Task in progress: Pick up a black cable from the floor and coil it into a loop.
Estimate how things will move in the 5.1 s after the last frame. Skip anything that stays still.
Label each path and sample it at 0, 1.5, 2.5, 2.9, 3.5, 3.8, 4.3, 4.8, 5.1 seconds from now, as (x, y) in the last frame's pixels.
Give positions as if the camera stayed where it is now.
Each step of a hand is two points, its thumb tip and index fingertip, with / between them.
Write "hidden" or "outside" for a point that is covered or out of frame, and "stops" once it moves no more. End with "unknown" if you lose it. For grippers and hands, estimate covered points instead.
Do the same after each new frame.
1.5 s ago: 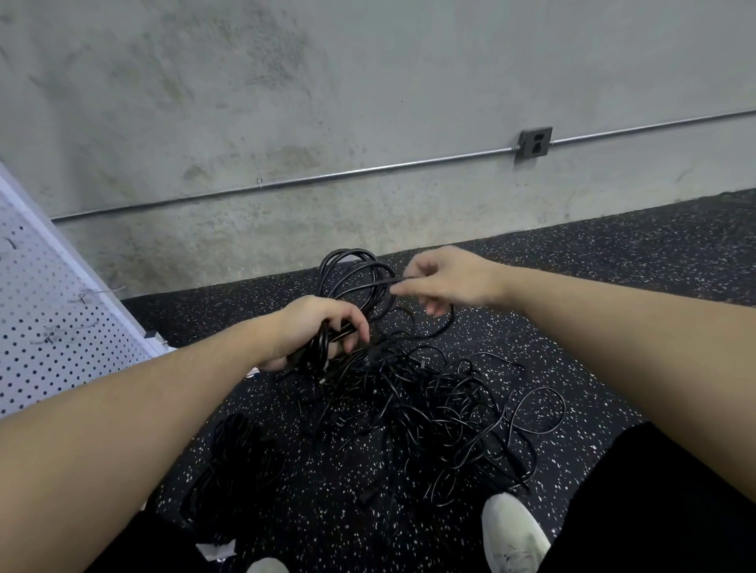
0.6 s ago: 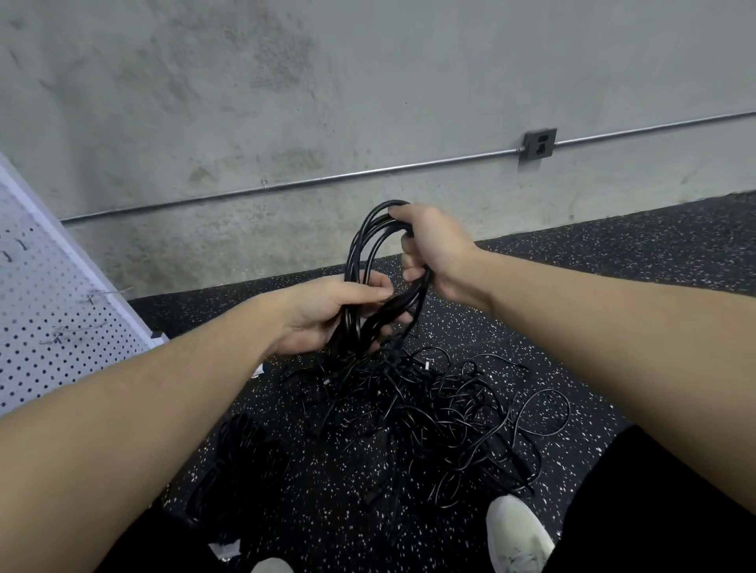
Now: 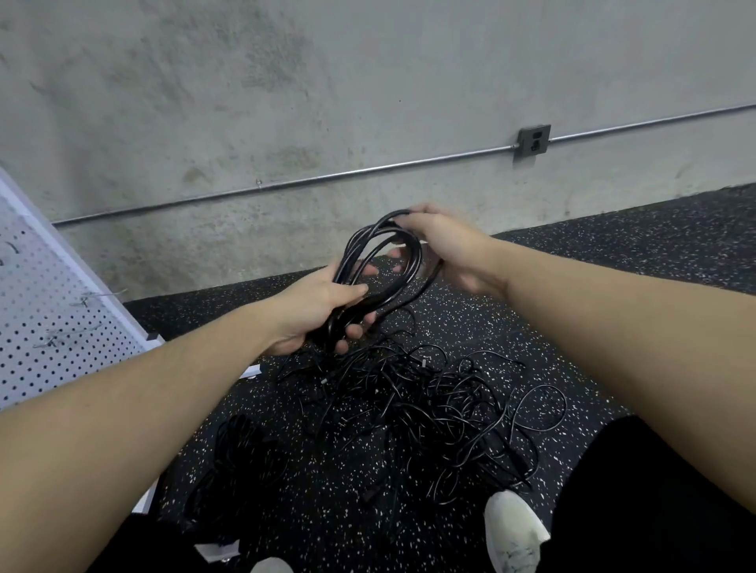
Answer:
black power cable: (371, 278) (325, 254) (367, 243) (338, 271) (393, 281) (368, 247) (327, 268) (343, 253) (351, 249)
left hand: (367, 288)/(377, 273) (292, 228)/(294, 254) (346, 232)/(336, 249) (337, 255)/(319, 271) (385, 268)/(379, 282) (349, 231)/(342, 251) (312, 248)/(312, 275) (330, 246)/(327, 274) (348, 245)/(343, 257)
right hand: (394, 223)/(393, 227) (347, 300)/(355, 303) (374, 273)/(367, 290) (338, 295)/(338, 294) (395, 263)/(404, 281) (374, 291)/(376, 305) (351, 297)/(354, 281) (346, 251)/(369, 236) (361, 241)/(370, 242)

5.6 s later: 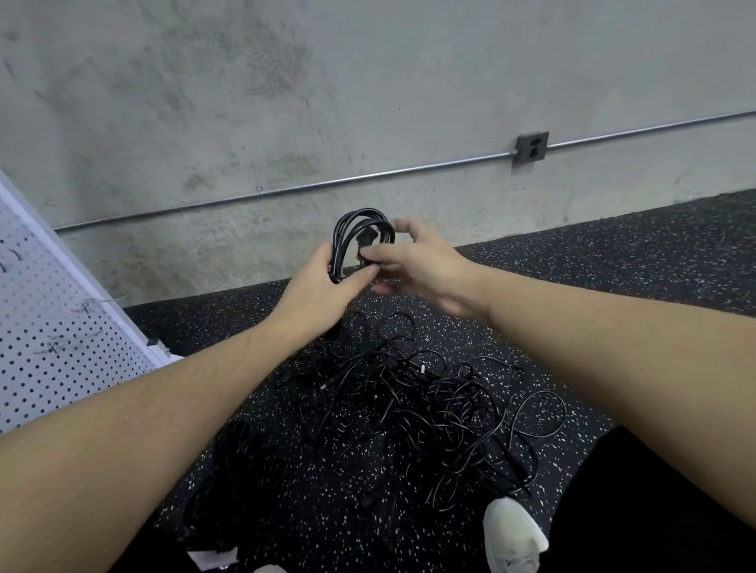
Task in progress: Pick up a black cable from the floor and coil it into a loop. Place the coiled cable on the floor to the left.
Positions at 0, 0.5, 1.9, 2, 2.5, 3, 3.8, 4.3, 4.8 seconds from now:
black power cable: (357, 248) (352, 249) (293, 291) (280, 298) (215, 362) (200, 424) (218, 455) (220, 467) hidden
left hand: (376, 266)/(364, 249) (357, 256)/(358, 250) (310, 300)/(297, 279) (298, 307)/(286, 286) (230, 379)/(235, 358) (200, 429)/(198, 424) (204, 448)/(208, 436) (269, 387)/(277, 382) (344, 404)/(346, 395)
right hand: (364, 252)/(373, 235) (359, 250)/(354, 231) (316, 286)/(318, 301) (304, 293)/(305, 308) (255, 341)/(255, 345) (216, 408)/(224, 405) (253, 416)/(254, 421) (307, 394)/(304, 397) (367, 419)/(366, 415)

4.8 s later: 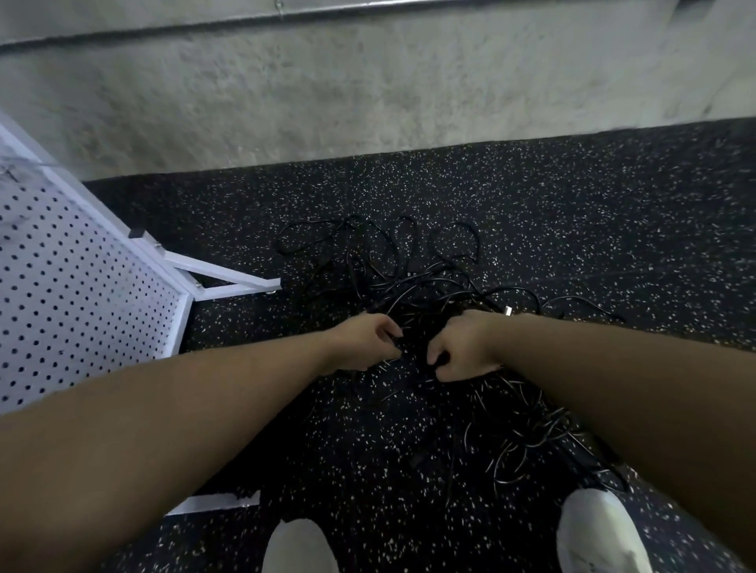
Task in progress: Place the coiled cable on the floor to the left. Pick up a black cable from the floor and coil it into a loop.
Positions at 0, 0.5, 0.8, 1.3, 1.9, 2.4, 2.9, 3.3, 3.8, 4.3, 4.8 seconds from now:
long black cable: (419, 345) (434, 320) (449, 252) (600, 133) (550, 166) (525, 117) (545, 68) (583, 113) (565, 99) (499, 91) (605, 175)
left hand: (401, 350)/(402, 336) (439, 329)/(432, 343) (444, 259)/(446, 284) (610, 68)/(651, 93) (538, 305)/(502, 263) (531, 157)/(533, 206) outside/(606, 53) (589, 24)/(613, 104) (555, 170)/(568, 207) (504, 28)/(537, 68) (616, 156)/(600, 234)
right hand: (433, 375)/(427, 364) (444, 322)/(432, 319) (466, 253)/(450, 254) (552, 235)/(539, 251) (644, 23)/(605, 42) (637, 89)/(565, 109) (472, 287)/(465, 244) (541, 134)/(535, 182) outside/(525, 97) (501, 283)/(468, 268) (597, 55)/(579, 150)

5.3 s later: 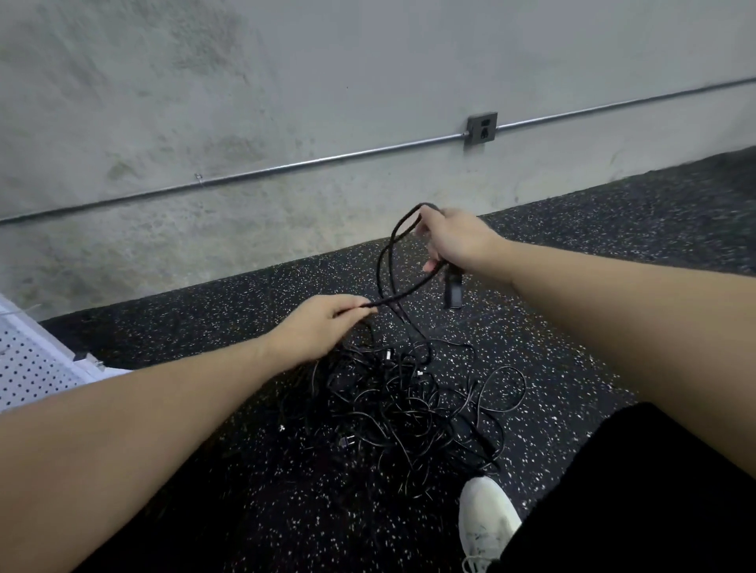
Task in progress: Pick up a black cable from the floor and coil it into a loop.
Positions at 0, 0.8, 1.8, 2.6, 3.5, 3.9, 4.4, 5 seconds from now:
long black cable: (408, 284) (429, 248) (396, 296) (420, 291) (435, 310) (428, 311) (408, 261) (385, 296)
left hand: (366, 309)/(379, 306) (418, 314)/(410, 330) (406, 336)/(405, 333) (407, 292)/(412, 278) (396, 319)/(387, 323) (429, 321)/(415, 311) (355, 327)/(357, 348) (390, 322)/(394, 311)
right hand: (427, 209)/(418, 235) (440, 231)/(486, 237) (400, 288)/(408, 292) (417, 297)/(418, 308) (443, 310)/(429, 292) (414, 312)/(437, 323) (416, 250)/(441, 269) (378, 286)/(393, 304)

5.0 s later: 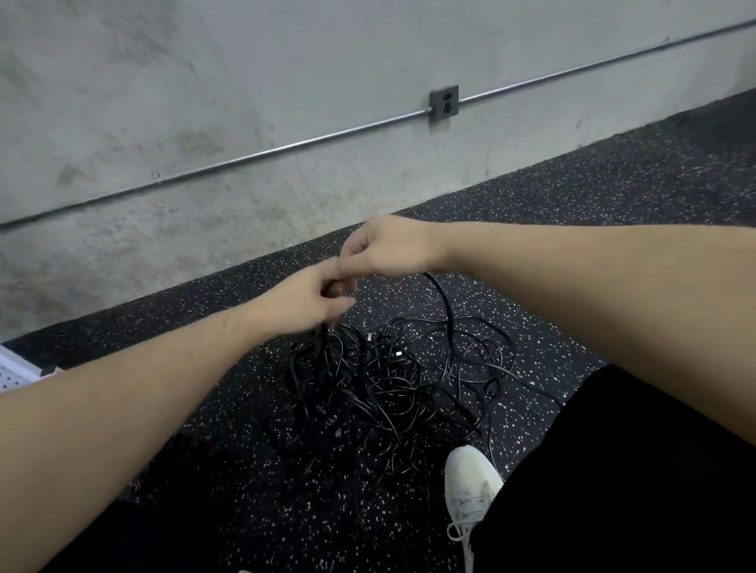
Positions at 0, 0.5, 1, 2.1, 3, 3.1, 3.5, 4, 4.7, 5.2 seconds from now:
long black cable: (343, 278) (364, 224) (310, 256) (275, 265) (303, 279) (308, 269) (347, 216) (324, 280) (345, 249) (319, 255)
left hand: (352, 303)/(355, 293) (319, 289)/(316, 304) (330, 278)/(328, 263) (288, 320)/(290, 326) (333, 308)/(325, 302) (329, 320)/(330, 327) (318, 283)/(333, 280) (327, 296)/(320, 280) (324, 278)/(320, 285) (310, 319)/(319, 322)
right hand: (331, 268)/(349, 285) (381, 228)/(371, 211) (312, 240)/(323, 254) (273, 255)/(316, 258) (298, 272)/(327, 281) (303, 256)/(339, 267) (363, 201)/(370, 217) (322, 288)/(334, 294) (361, 262)/(342, 230) (311, 260)/(346, 266)

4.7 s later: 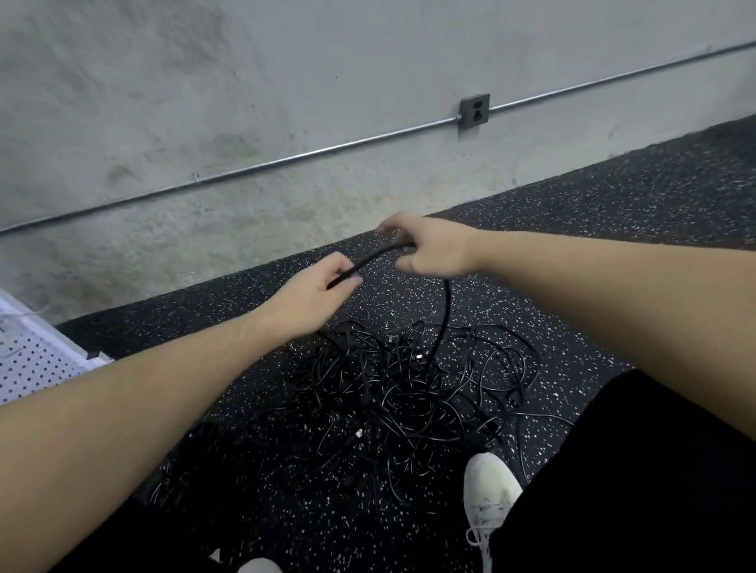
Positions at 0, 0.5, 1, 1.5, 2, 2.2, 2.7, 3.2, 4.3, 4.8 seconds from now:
long black cable: (380, 252) (356, 256) (351, 220) (380, 208) (364, 228) (385, 194) (365, 253) (380, 212) (414, 215) (451, 289)
left hand: (359, 278)/(356, 285) (343, 317)/(352, 320) (369, 292)/(376, 299) (364, 223)/(371, 244) (374, 295)/(363, 311) (369, 285)/(365, 303) (367, 275)/(363, 238) (369, 323)/(361, 328) (437, 346)/(429, 314) (376, 218)/(388, 278)
right hand: (396, 264)/(378, 233) (351, 260)/(383, 267) (357, 211)/(381, 231) (382, 227)/(360, 174) (372, 223)/(415, 235) (400, 174)/(439, 201) (366, 262)/(358, 243) (383, 189)/(402, 206) (420, 188)/(420, 206) (483, 256)/(481, 256)

